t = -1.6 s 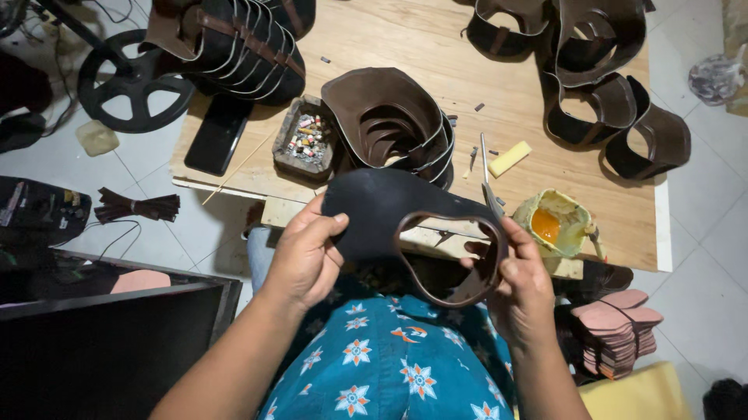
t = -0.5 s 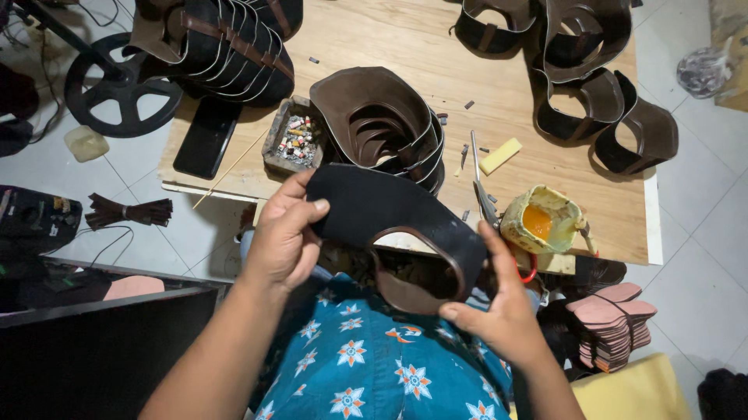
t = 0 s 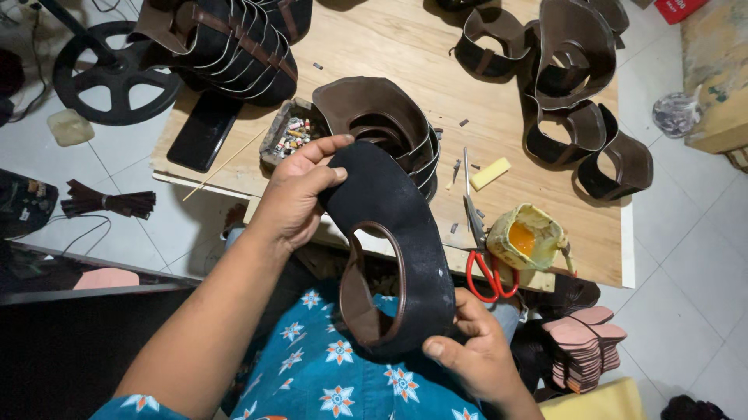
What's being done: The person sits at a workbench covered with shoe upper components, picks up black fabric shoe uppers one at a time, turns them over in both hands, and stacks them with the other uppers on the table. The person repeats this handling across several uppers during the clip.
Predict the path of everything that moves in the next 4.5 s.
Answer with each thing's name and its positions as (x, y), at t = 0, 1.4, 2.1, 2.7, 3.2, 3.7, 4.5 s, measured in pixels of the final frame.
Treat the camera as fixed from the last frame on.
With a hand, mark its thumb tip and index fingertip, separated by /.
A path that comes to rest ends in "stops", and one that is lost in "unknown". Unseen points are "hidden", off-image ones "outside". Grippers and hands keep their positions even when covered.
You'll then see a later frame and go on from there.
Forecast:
black shoe upper with brown lining: (392, 245) (406, 233) (404, 232) (397, 225) (391, 221) (343, 207) hidden
left hand: (342, 173)/(351, 139) (350, 208)/(381, 193) (346, 212)/(378, 195) (337, 210)/(363, 188) (334, 208)/(347, 187) (248, 173)/(258, 139) (358, 163)/(364, 135)
right hand: (431, 345)/(427, 304) (475, 277)/(440, 259) (473, 275)/(439, 259) (470, 265)/(434, 254) (452, 283)/(452, 240) (410, 248)/(401, 214) unknown

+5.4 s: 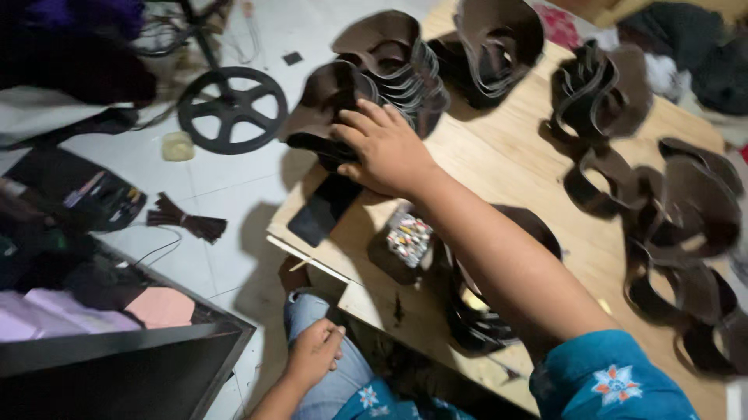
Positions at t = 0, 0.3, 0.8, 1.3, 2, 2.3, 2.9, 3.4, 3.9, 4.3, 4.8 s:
black shoe upper with brown lining: (695, 210) (695, 210) (695, 210) (694, 219) (582, 318) (490, 341) (493, 372) (479, 378) (371, 352) (384, 374) (437, 387)
black shoe upper with brown lining: (672, 292) (672, 292) (672, 292) (680, 295) outside outside outside outside outside outside (627, 366)
left hand: (351, 320)/(349, 328) (344, 328)/(344, 335) (363, 360)/(365, 358) (366, 357)/(363, 351) outside/(534, 379) outside/(532, 381) (497, 418)/(512, 373) (478, 411)/(493, 350) (361, 358)/(371, 311) (366, 374)/(383, 345) (411, 393)/(436, 362)
right hand: (344, 171)/(340, 130) (473, 239)/(470, 203) (645, 308)/(669, 285) (657, 270)/(647, 250) outside outside outside outside outside outside outside

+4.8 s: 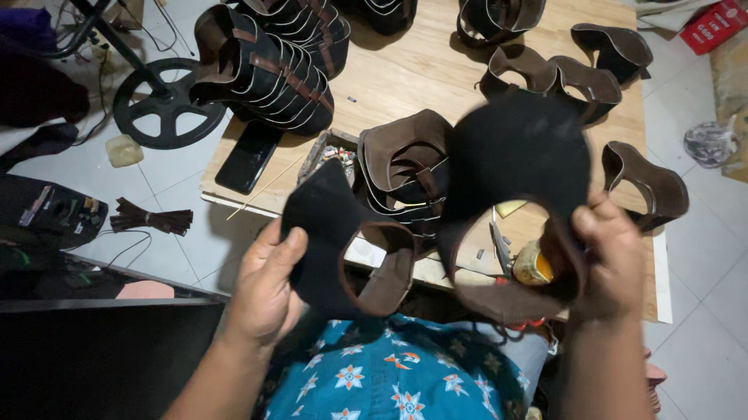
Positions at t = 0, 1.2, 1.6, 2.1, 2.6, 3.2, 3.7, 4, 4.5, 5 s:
black shoe upper with brown lining: (341, 243) (329, 195) (411, 110) (412, 151) stops
black shoe upper with brown lining: (514, 198) (514, 174) (514, 174) (515, 186) (478, 214) (425, 276) (429, 278) (426, 282) (443, 277) (448, 276)
left hand: (297, 233)/(319, 209) (236, 221)/(256, 187) (286, 243)/(317, 225) (291, 255)/(318, 242) (395, 283)/(411, 258) (337, 286)/(324, 243) (335, 279)/(328, 243) (335, 277)/(334, 247) (346, 282)/(348, 261) (348, 285)/(355, 268)
right hand: (579, 222)/(578, 214) (423, 269)/(395, 216) (429, 167)/(412, 153) (517, 211)/(516, 210) (455, 334)/(445, 299) (478, 307)/(470, 291) (476, 305)/(468, 290) (475, 302)/(467, 289) (474, 298)/(484, 267) (486, 288)/(493, 262)

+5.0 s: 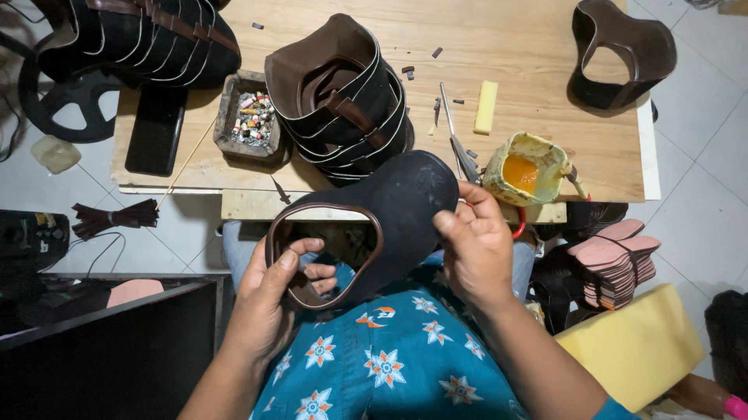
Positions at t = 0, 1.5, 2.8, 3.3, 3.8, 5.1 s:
black shoe upper with brown lining: (372, 228) (368, 215) (237, 182) (220, 173) (296, 214) (87, 296)
left hand: (289, 252)/(300, 229) (330, 296)/(325, 264) (222, 241)/(263, 230) (228, 252)/(255, 224) (335, 315)/(305, 244) (172, 249)/(194, 213)
right hand: (446, 217)/(451, 184) (458, 197)/(463, 168) (424, 229)/(415, 191) (405, 243)/(394, 210) (370, 224)/(348, 205) (352, 199)/(323, 201)

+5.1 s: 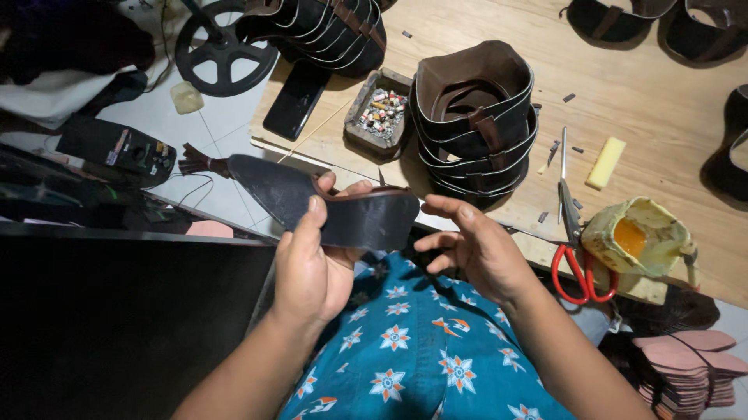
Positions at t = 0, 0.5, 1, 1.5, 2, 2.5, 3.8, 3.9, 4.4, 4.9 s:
black shoe upper with brown lining: (327, 210) (382, 211) (413, 221) (405, 230) (414, 227) (413, 235) (393, 243) (393, 244) (425, 152) outside
left hand: (313, 201)/(332, 178) (371, 256)/(389, 221) (339, 232)/(345, 212) (338, 233)/(345, 216) (350, 230)/(362, 208) (354, 238)/(373, 208) (323, 216)/(324, 199) (324, 217)/(326, 199) (325, 203)/(333, 199) (335, 200)/(331, 203)
right hand: (464, 208)/(427, 202) (467, 228)/(445, 196) (455, 265)/(482, 201) (447, 267)/(501, 215) (467, 258)/(495, 218) (493, 237)/(479, 227) (472, 296)/(458, 276) (472, 299)/(456, 276) (495, 248)/(488, 228) outside

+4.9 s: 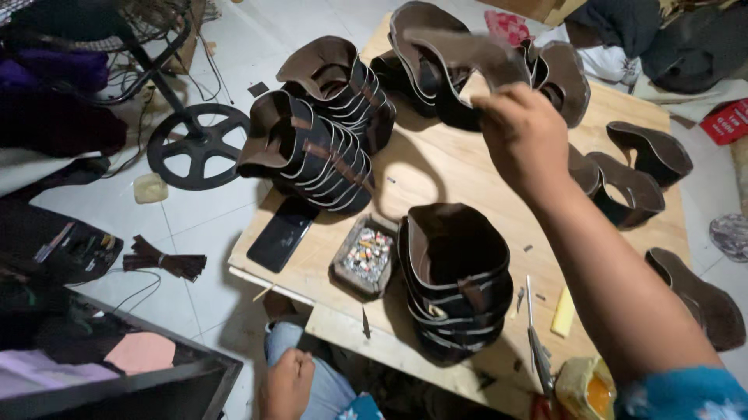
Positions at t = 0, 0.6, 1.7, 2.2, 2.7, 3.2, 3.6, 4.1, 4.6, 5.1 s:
black shoe upper with brown lining: (467, 72) (423, 55) (423, 55) (423, 55) (423, 55) (423, 55) (423, 55) (423, 55) hidden hidden
black shoe upper with brown lining: (582, 175) (582, 175) (465, 329) (438, 379) (505, 370) (628, 112) (559, 101) stops
black shoe upper with brown lining: (625, 190) (625, 190) (625, 190) (625, 190) (625, 190) (625, 190) (625, 190) (611, 204) (463, 388) (455, 386)
left hand: (312, 348)/(306, 350) (319, 321)/(312, 326) (367, 405)/(396, 369) outside/(416, 391) (353, 391)/(357, 354) (324, 350)/(322, 348) (326, 330)/(320, 331) (326, 343)/(324, 346) (414, 413)/(424, 363) (400, 415)/(412, 383)
right hand: (481, 117)/(474, 102) (450, 115)/(448, 84) outside outside outside (647, 146)/(656, 133) (566, 149)/(582, 123) (614, 230)/(623, 217) outside/(539, 418) outside

